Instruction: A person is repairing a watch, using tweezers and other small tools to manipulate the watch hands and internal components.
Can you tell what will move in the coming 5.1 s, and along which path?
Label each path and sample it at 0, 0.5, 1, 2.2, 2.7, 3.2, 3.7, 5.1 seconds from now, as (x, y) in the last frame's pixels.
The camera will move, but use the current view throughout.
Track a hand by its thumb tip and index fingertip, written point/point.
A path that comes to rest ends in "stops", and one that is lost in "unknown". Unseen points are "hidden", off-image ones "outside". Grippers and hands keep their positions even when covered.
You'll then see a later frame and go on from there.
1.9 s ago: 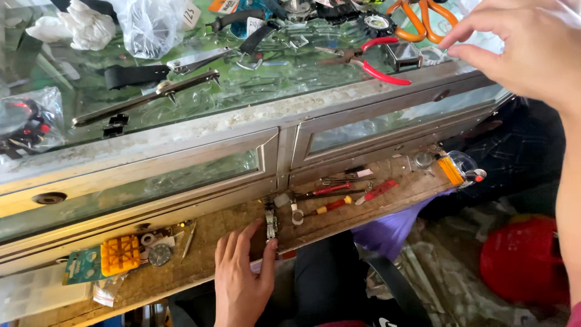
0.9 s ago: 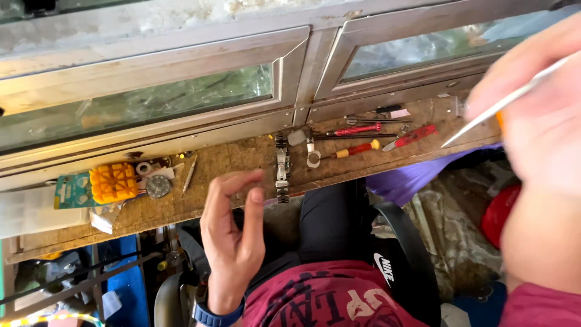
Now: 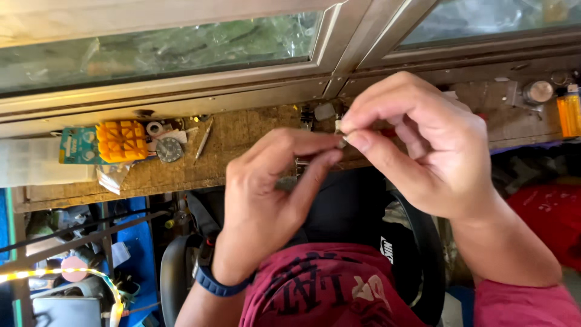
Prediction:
metal bracelet watch: (303, 162) (303, 162) (303, 162) (311, 158) (312, 154) (312, 155) (312, 155) (306, 151)
thin double-ended metal pin tool: (342, 142) (301, 126) (305, 122) (304, 122) (301, 123) (301, 124) (302, 126) (258, 128)
left hand: (337, 155)/(337, 150) (302, 135)/(302, 131) (306, 132)/(306, 127) (306, 132)/(304, 128) (303, 133)/(303, 128) (303, 134)/(303, 128) (305, 136)/(303, 130) (261, 140)/(259, 130)
right hand: (352, 130)/(352, 127) (327, 137)/(330, 137) (320, 141)/(324, 141) (314, 140)/(321, 140) (312, 143)/(323, 139) (314, 141)/(318, 138) (316, 147)/(315, 138) (326, 130)/(289, 120)

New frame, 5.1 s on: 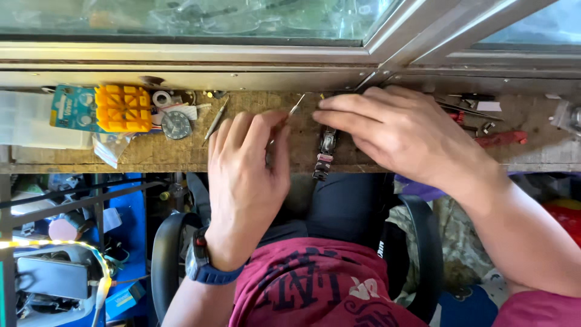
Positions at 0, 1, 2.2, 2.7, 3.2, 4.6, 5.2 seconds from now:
metal bracelet watch: (327, 145) (340, 141) (488, 133) outside (576, 125) (518, 122) (518, 122)
thin double-ended metal pin tool: (287, 118) (264, 139) stops
small black rectangular watch dial: hidden hidden (334, 137) (345, 137) (336, 146) (321, 144) (324, 144)
left hand: (285, 130)/(284, 119) (330, 156)/(323, 159) (347, 141)/(333, 129) (343, 148)/(345, 128) (344, 162)/(338, 120) (319, 154)/(318, 133) (324, 156)/(321, 133)
right hand: (355, 128)/(318, 111) (358, 129)/(356, 130) (553, 136)/(562, 138) outside (580, 149)/outside (462, 123)/(468, 118) (476, 119)/(482, 111)

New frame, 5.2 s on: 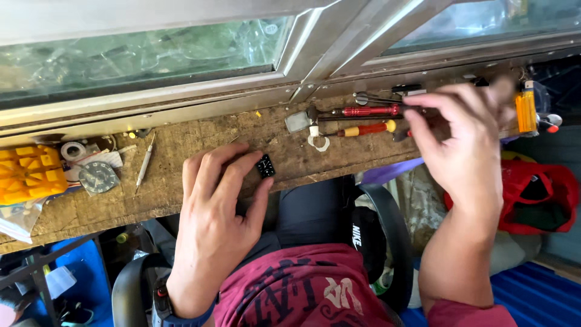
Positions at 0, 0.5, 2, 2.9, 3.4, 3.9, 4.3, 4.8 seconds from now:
small black rectangular watch dial: (265, 166) (261, 169) (252, 171) (256, 169) stops
steel tweezers: (392, 101) (426, 94) (341, 169) (334, 177) (329, 183) (328, 181) (324, 187) (323, 187)
left hand: (267, 178)/(259, 156) (264, 179)/(255, 157) (251, 178)/(250, 159) stops
right hand: (407, 110)/(410, 101) (433, 102)/(443, 96) (312, 173)/(309, 164) (296, 171)/(293, 168) (293, 176)/(290, 174) (294, 174)/(290, 172) (292, 179)/(288, 178) (294, 181)/(289, 176)

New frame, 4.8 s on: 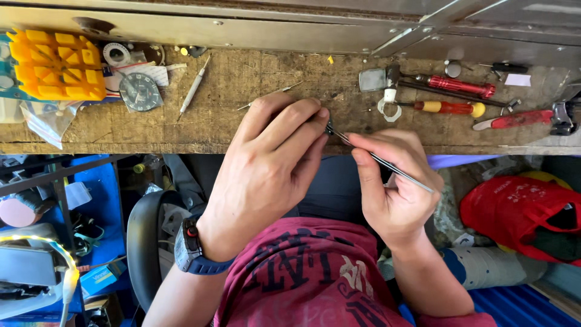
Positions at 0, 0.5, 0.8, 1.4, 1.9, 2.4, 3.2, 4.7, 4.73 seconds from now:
steel tweezers: (383, 163) (379, 166) (372, 171) (374, 168) (370, 165) (361, 169) stops
right hand: (361, 148)/(356, 141) (359, 146)/(351, 140) (354, 153)/(346, 147) (355, 152)/(349, 144) (354, 148)/(347, 141) (351, 155)/(346, 146) (352, 150)/(347, 141) (352, 156)/(348, 145) (352, 156)/(348, 145)

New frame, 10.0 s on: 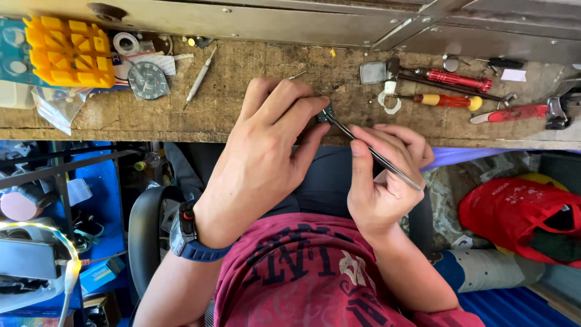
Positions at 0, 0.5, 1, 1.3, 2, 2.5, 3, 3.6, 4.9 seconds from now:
thick silver spring bar tool: (200, 77) (200, 77) (200, 77) (200, 77) (200, 77) (207, 73) (346, 130) (369, 108) (355, 118)
small black rectangular watch dial: (325, 114) (325, 114) (326, 114) (326, 114) (327, 101) stops
steel tweezers: (374, 152) (380, 149) (376, 150) (374, 151) (372, 93) (377, 94) (400, 94) stops
left hand: (326, 125)/(327, 106) (326, 125)/(325, 105) (327, 126)/(327, 105) (326, 126)/(327, 105) (321, 129)/(322, 97) (195, 94)/(192, 91) (316, 133)/(321, 128) (329, 115)/(318, 77) (327, 111)/(319, 77)
right hand: (360, 139)/(355, 131) (356, 135)/(354, 128) (358, 132)/(353, 129) (356, 135)/(350, 130) (399, 106)/(393, 87) (411, 108)/(396, 95) (408, 145)/(409, 126) (374, 112)/(376, 105) (358, 119)/(362, 113)

